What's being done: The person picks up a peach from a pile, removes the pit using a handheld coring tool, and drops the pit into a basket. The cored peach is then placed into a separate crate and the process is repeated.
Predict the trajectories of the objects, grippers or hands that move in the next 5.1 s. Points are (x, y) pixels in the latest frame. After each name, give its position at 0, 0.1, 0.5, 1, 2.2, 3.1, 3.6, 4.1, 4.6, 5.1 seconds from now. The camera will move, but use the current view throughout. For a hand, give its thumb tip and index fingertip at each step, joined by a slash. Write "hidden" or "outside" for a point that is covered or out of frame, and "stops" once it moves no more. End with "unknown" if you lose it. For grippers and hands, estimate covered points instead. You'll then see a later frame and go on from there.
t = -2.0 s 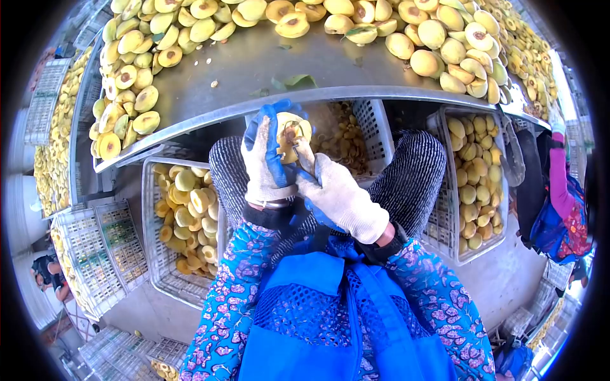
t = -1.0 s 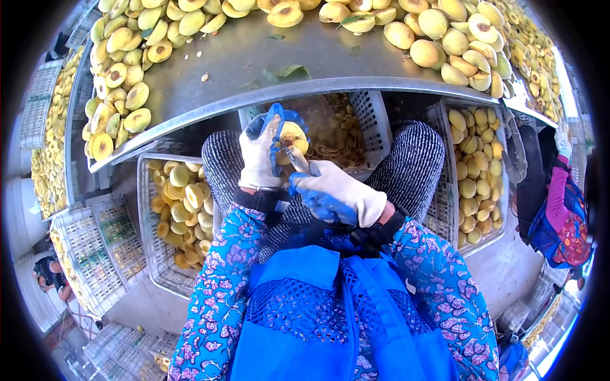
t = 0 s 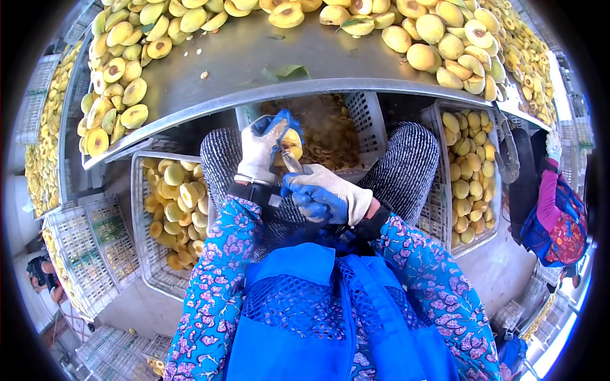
metal loop coring tool: (292, 163) (294, 164) (288, 162) (294, 165) (337, 141) (365, 116) (311, 150) (329, 138) (332, 147) (342, 127)
yellow peach half: hidden hidden hidden hidden outside (277, 99) (288, 132) (150, 105) hidden hidden
left hand: (285, 117)/(286, 121) (289, 122)/(289, 125) (278, 116)/(285, 121) (300, 125)/(303, 127) (263, 14)/(254, 4) (253, 82)/(279, 77) (305, 121)/(305, 122) (146, 99)/(137, 91) (120, 82)/(107, 79) outside
right hand: (290, 177)/(288, 188) (294, 177)/(293, 189) (280, 182)/(283, 190) (302, 177)/(296, 191) (332, 159)/(334, 164) (353, 140)/(355, 146) (305, 175)/(322, 168) (322, 164)/(330, 168) (326, 164)/(335, 166) (337, 142)/(340, 150)

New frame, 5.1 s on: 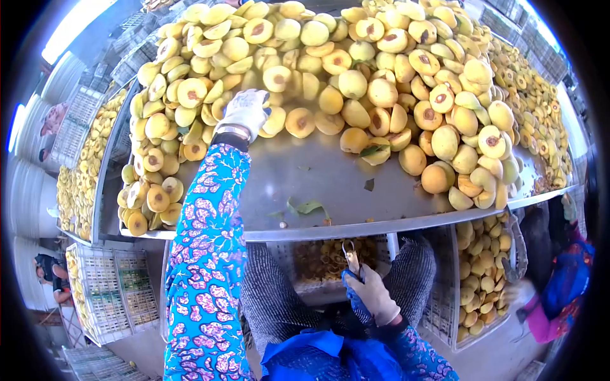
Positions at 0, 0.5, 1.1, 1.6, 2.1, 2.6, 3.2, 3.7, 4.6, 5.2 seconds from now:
metal loop coring tool: (352, 260) (372, 249) (342, 269) (320, 290) (309, 306) (319, 302) (344, 279) (373, 249) (300, 299) (303, 310)
yellow peach half: hidden (318, 234) (311, 277) (311, 275) (317, 279) (310, 260) hidden hidden hidden hidden
yellow peach half: hidden (332, 195) (285, 210) (285, 210) (285, 210) (285, 210) (285, 210) (303, 236) (286, 288) (306, 288)
left hand: (269, 111)/(265, 96) (316, 250)/(317, 222) (280, 265)/(308, 255) (290, 259)/(301, 248) (317, 263)/(313, 256) (282, 240)/(297, 235) (239, 227)/(226, 207) (302, 238)/(298, 212) (260, 268)/(285, 264) (310, 264)/(309, 268)
right hand: (345, 277)/(349, 278) (368, 257)/(352, 266) (324, 285)/(326, 282) (315, 312)/(328, 304) (313, 318)/(306, 327) (335, 308)/(320, 327) (341, 289)/(333, 293) (360, 265)/(352, 262) (296, 317)/(310, 311) (306, 322)/(300, 332)

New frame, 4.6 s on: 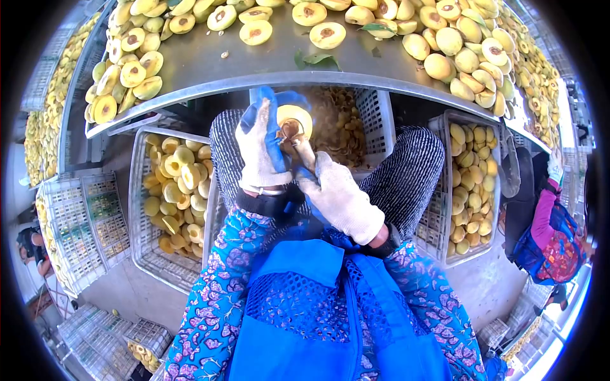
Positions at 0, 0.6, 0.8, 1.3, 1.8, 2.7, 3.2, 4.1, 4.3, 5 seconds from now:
metal loop coring tool: (303, 150) (310, 160) (306, 162) (304, 153) (325, 139) (367, 124) (334, 120) (307, 157) (305, 151) (303, 156)
yellow peach half: (292, 126) (309, 140) (311, 141) (300, 133) (264, 110) hidden hidden hidden hidden hidden
yellow peach half: (255, 32) (255, 32) (255, 32) (255, 32) (255, 32) (261, 43) (277, 102) (303, 133) (301, 130) (297, 133)
left hand: (261, 98)/(290, 100) (317, 109)/(313, 117) (311, 105)/(312, 116) (282, 100)/(304, 107) (224, 83)/(261, 79) (266, 40)/(257, 27) (239, 84)/(275, 75) (292, 101)/(300, 101) (283, 97)/(303, 100) (281, 103)/(289, 109)
right hand: (299, 174)/(314, 170) (313, 177)/(304, 194) (317, 171)/(305, 192) (317, 163)/(303, 186) (343, 156)/(326, 180) (361, 139)/(351, 139) (326, 145)/(329, 147) (304, 181)/(311, 176) (304, 174)/(311, 174) (300, 176)/(310, 176)

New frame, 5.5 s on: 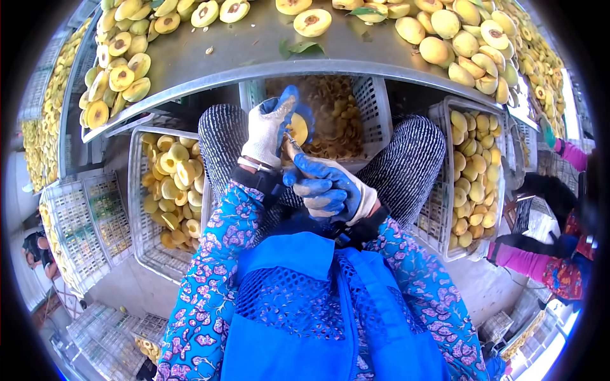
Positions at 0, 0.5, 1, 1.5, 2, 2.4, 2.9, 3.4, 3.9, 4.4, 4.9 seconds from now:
metal loop coring tool: (294, 151) (329, 133) (353, 127) (405, 80) (363, 73) (315, 131) (310, 148) (298, 145) (292, 139) (327, 121) (326, 157)
yellow peach half: (295, 130) (154, 147) hidden hidden hidden hidden hidden hidden hidden hidden hidden
yellow peach half: (313, 22) (313, 22) (313, 22) (333, 29) (302, 114) (296, 110) (305, 121) (301, 117) (297, 119) (147, 141) hidden
left hand: (294, 95)/(294, 105) (132, 133)/(132, 126) (320, 17)/(301, 5) (346, 23)/(340, 22) (280, 74)/(317, 81) (266, 82)/(299, 81) (286, 86)/(298, 96) (277, 89)/(292, 98) (287, 85)/(291, 92) (132, 132)/(138, 123) outside
right hand: (307, 159)/(293, 181) (326, 143)/(320, 157) (348, 134)/(340, 140) (389, 88)/(383, 99) (345, 96)/(344, 104) (308, 156)/(322, 151) (307, 168)/(316, 165) (285, 167)/(290, 170) (306, 153)/(295, 169) (324, 139)/(332, 143) (323, 156)/(332, 154)

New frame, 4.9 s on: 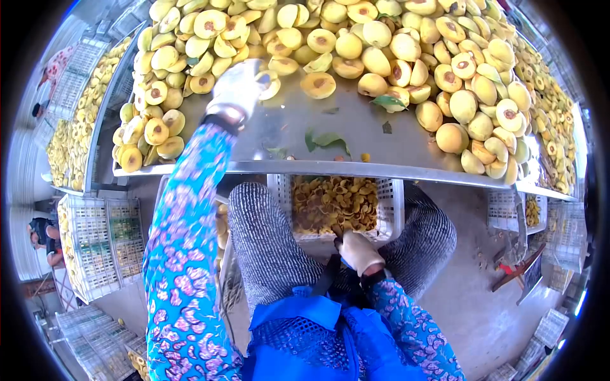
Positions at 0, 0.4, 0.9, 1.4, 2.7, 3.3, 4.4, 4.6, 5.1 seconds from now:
metal loop coring tool: (339, 238) (353, 246) (350, 222) (316, 225) (309, 233) (304, 242) (335, 230) (336, 227) (366, 198)
yellow peach half: (267, 86) (277, 97) (261, 191) (287, 212) (299, 211) (305, 215) hidden hidden hidden
yellow peach half: (237, 84) (237, 84) (237, 84) (237, 84) (237, 84) (237, 84) (237, 84) (237, 84) (264, 125)
left hand: (267, 77)/(260, 68) (279, 89)/(267, 82) (224, 180)/(252, 169) (270, 196)/(292, 190) (273, 188)/(290, 187) (295, 193)/(302, 197) (193, 115)/(187, 106) (231, 78)/(218, 69) (254, 126)/(254, 108)
right hand: (337, 238)/(345, 235) (352, 251)/(360, 241) (341, 236)/(346, 239) (306, 250)/(318, 245) (301, 254)/(315, 249) (294, 254)/(296, 259) (329, 241)/(337, 238) (331, 237)/(333, 241) (357, 213)/(347, 217)

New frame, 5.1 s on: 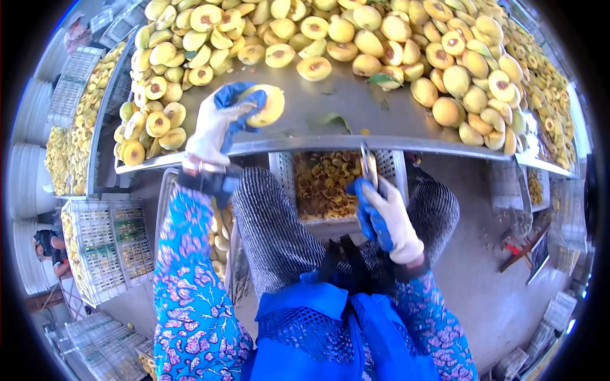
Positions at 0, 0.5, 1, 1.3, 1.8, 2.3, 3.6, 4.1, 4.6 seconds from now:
metal loop coring tool: (369, 167) (354, 171) (326, 208) (322, 216) (316, 223) (305, 230) (356, 199) (363, 186) (322, 209)
yellow peach half: (264, 105) (314, 194) (317, 192) (318, 198) (315, 200) (317, 210) hidden hidden hidden
yellow peach half: (314, 68) (314, 68) (314, 68) (314, 68) (314, 68) (314, 68) (327, 73) (296, 163) (307, 188)
left hand: (255, 104)/(254, 88) (299, 173)/(318, 166) (302, 175)/(313, 165) (306, 172)/(313, 172) (309, 180)/(309, 179) (320, 182)/(325, 187) (331, 77)/(321, 66) (264, 143)/(291, 137) (280, 169)/(307, 164)
right hand: (361, 181)/(351, 188) (334, 193)/(345, 193) (318, 230)/(332, 225) (315, 236)/(326, 232) (307, 240)/(314, 246) (319, 236)/(308, 255) (352, 209)/(356, 212) (356, 204)/(353, 209) (316, 231)/(332, 225)

